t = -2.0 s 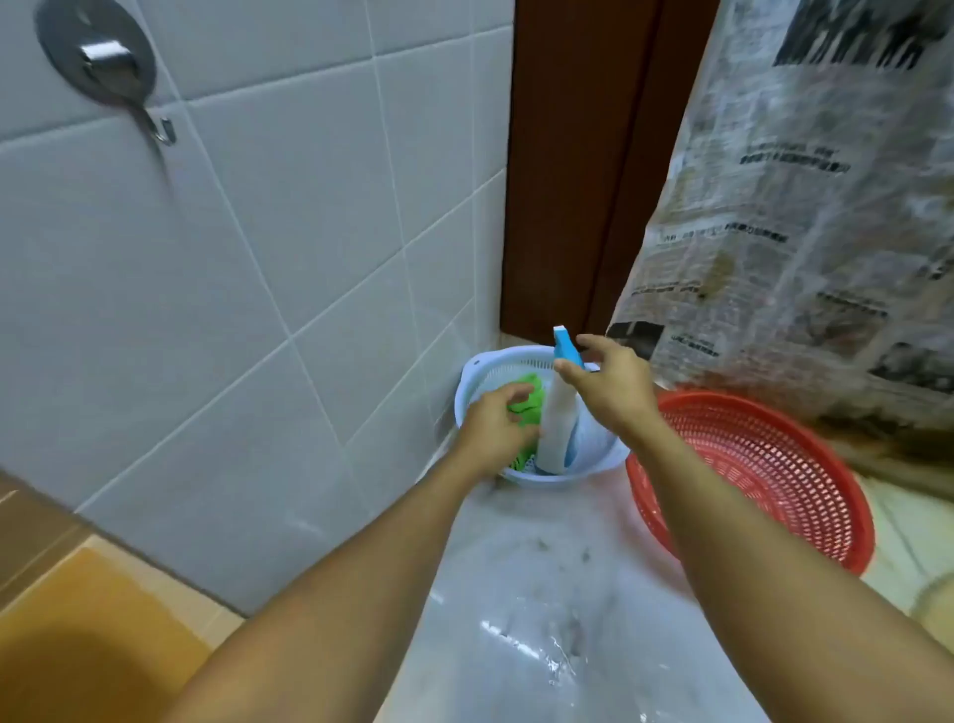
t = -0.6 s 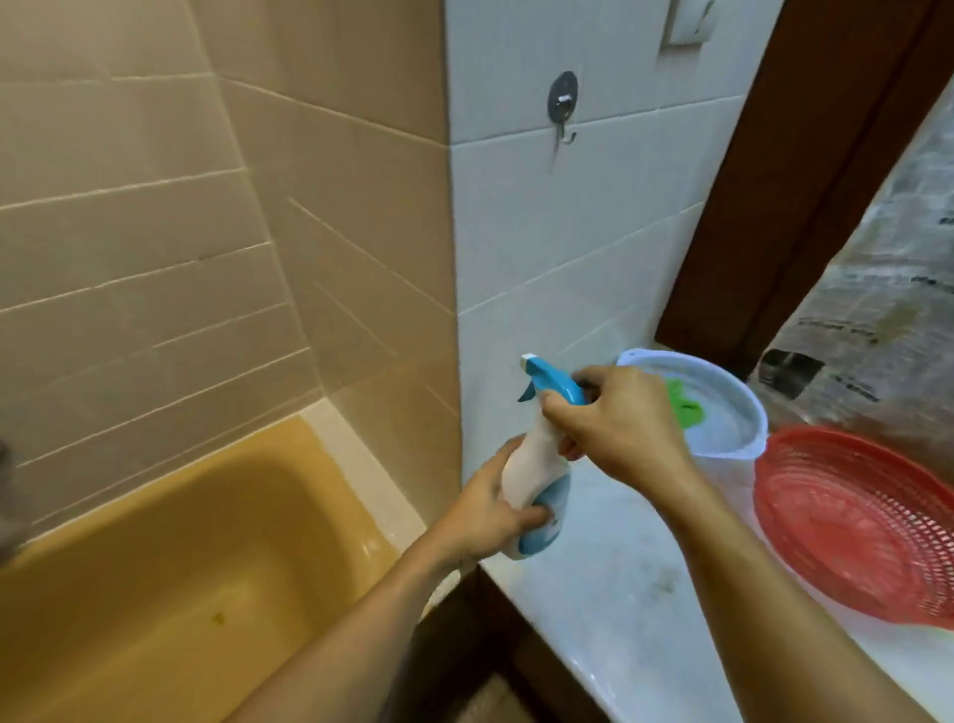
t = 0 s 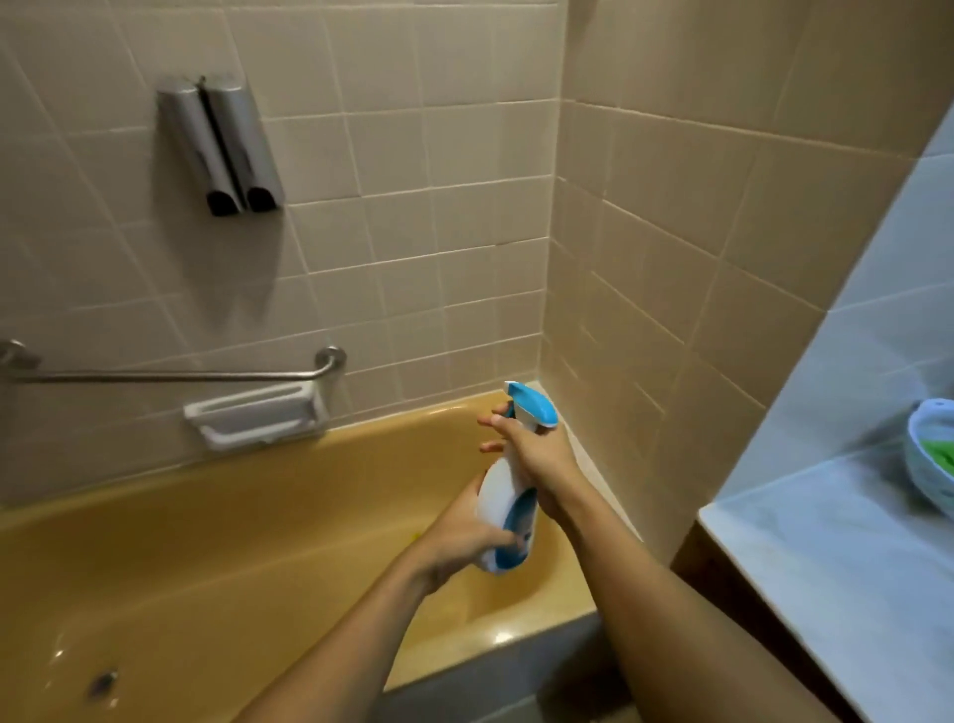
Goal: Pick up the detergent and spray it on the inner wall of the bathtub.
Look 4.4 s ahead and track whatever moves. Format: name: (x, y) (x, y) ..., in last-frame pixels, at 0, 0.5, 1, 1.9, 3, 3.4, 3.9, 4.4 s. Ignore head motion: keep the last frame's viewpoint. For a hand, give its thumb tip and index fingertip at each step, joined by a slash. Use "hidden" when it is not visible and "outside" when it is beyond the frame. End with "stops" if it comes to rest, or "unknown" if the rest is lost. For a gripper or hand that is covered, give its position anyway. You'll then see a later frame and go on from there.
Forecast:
white spray bottle with blue nozzle: (511, 484) (477, 519) (472, 521) (258, 643) (25, 671) outside outside outside
left hand: (529, 545)/(516, 481) (475, 553)/(472, 530) (469, 557)/(466, 531) (248, 693)/(245, 650) (49, 682)/(25, 677) (24, 687)/outside outside outside
right hand: (488, 421)/(493, 416) (463, 452)/(469, 465) (456, 459)/(463, 472) (228, 569)/(242, 579) outside outside outside outside

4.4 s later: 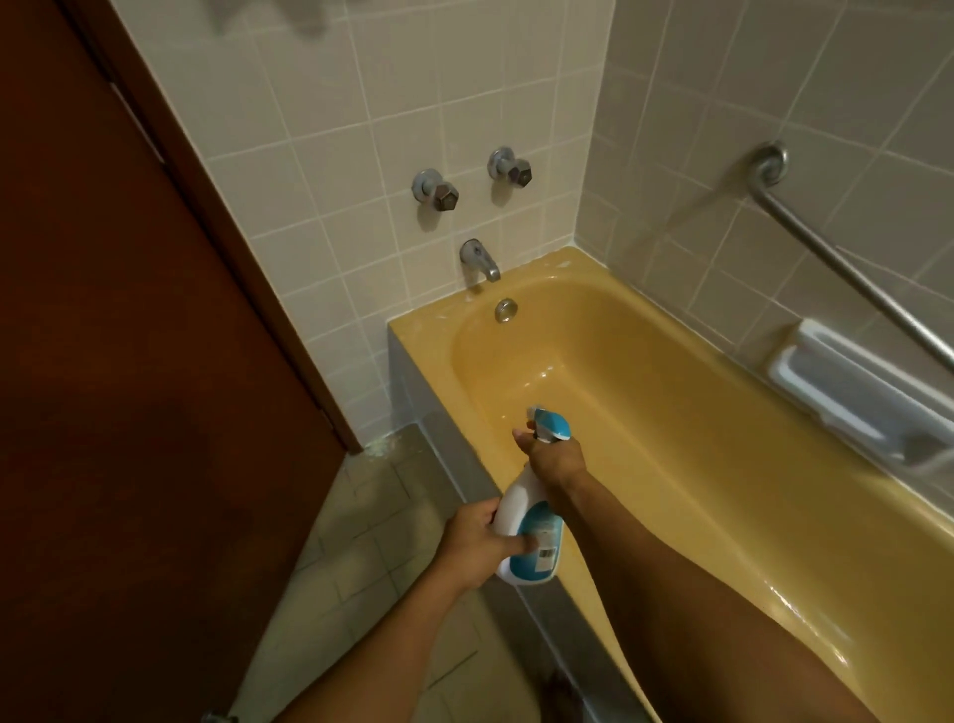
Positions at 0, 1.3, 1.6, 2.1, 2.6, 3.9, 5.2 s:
white spray bottle with blue nozzle: (534, 510) outside outside outside outside outside (752, 665)
left hand: (536, 543)/(524, 510) outside outside outside outside outside (799, 704)/(747, 662)
right hand: (516, 428)/(522, 436) outside outside outside outside (644, 625)/(657, 639) (696, 563)/(707, 585)

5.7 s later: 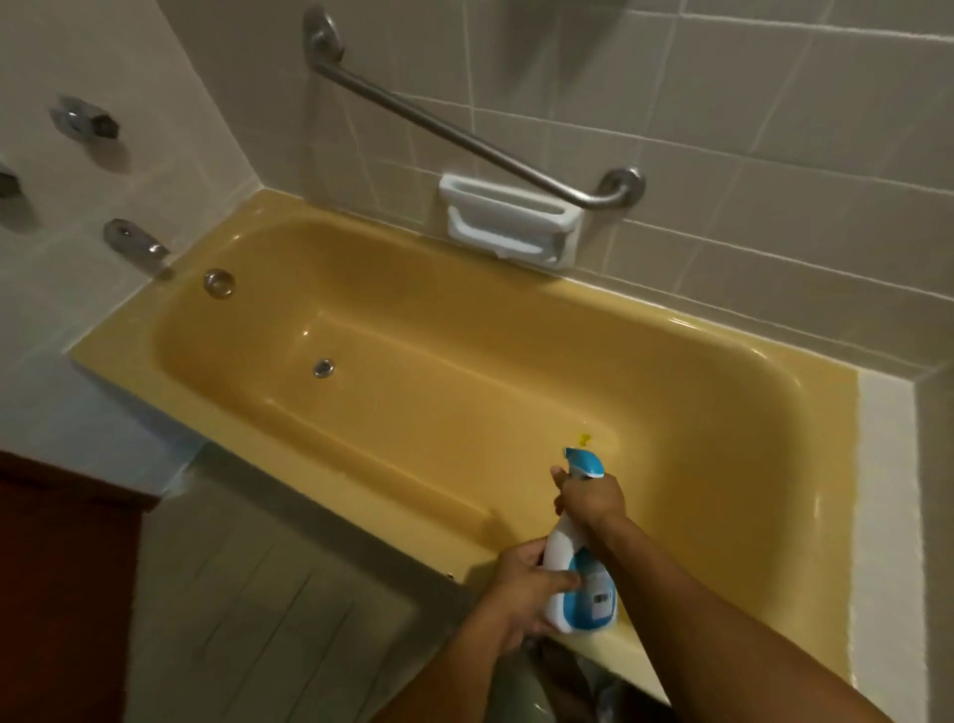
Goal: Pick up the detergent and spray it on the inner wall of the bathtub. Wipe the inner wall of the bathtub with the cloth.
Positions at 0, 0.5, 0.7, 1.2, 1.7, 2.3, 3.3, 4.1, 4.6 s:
white spray bottle with blue nozzle: (580, 555) outside outside outside outside outside hidden hidden hidden
left hand: (581, 581)/(574, 550) outside outside outside outside outside unknown
right hand: (550, 468)/(559, 492) (669, 644)/(679, 672) (668, 709)/outside outside outside outside unknown

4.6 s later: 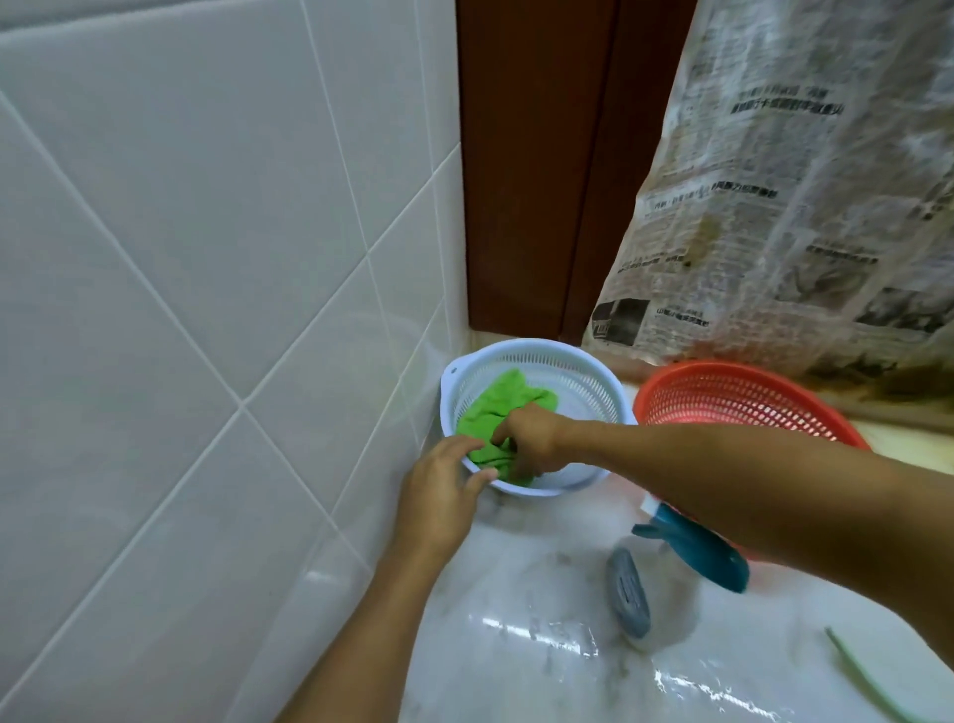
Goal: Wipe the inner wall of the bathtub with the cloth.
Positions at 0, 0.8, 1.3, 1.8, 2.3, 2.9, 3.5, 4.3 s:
green cloth: (499, 417) (603, 407) outside hidden outside outside outside outside
left hand: (492, 472)/(480, 445) (571, 414)/(589, 378) outside unknown
right hand: (513, 470)/(503, 454) (669, 337)/(632, 335) outside unknown

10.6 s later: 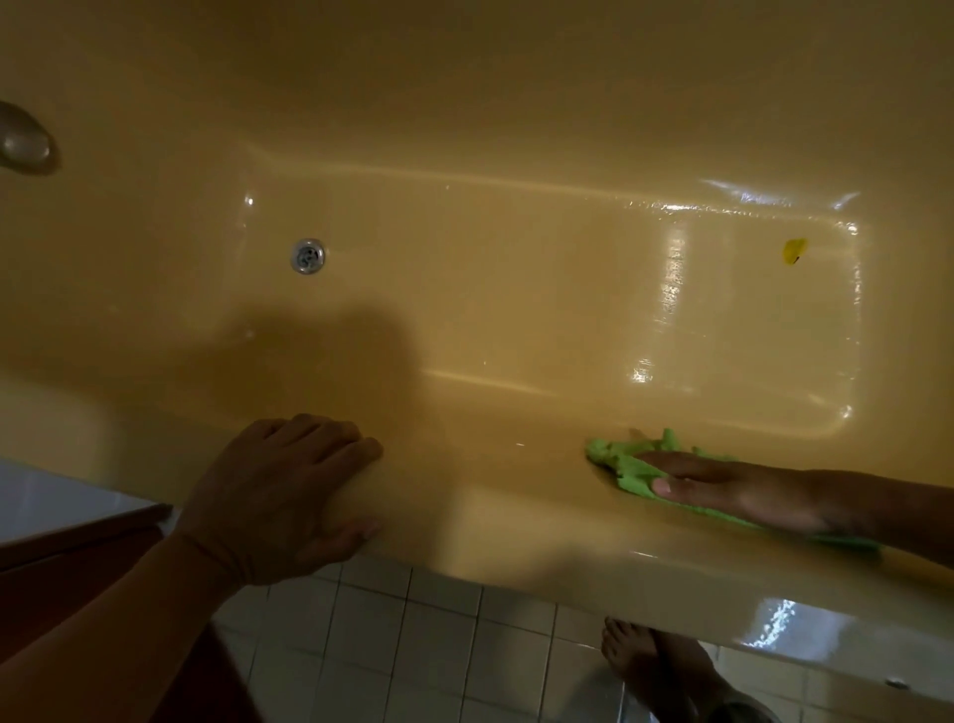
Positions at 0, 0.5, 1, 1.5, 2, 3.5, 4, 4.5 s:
green cloth: hidden (596, 411) hidden hidden hidden hidden hidden (415, 386)
left hand: (377, 512)/(364, 451) (342, 499)/(330, 440) (300, 490)/(289, 436) (254, 487)/(255, 429) (209, 470)/(214, 415) (115, 450)/(133, 393) (85, 447)/(112, 391) (66, 444)/(104, 387)

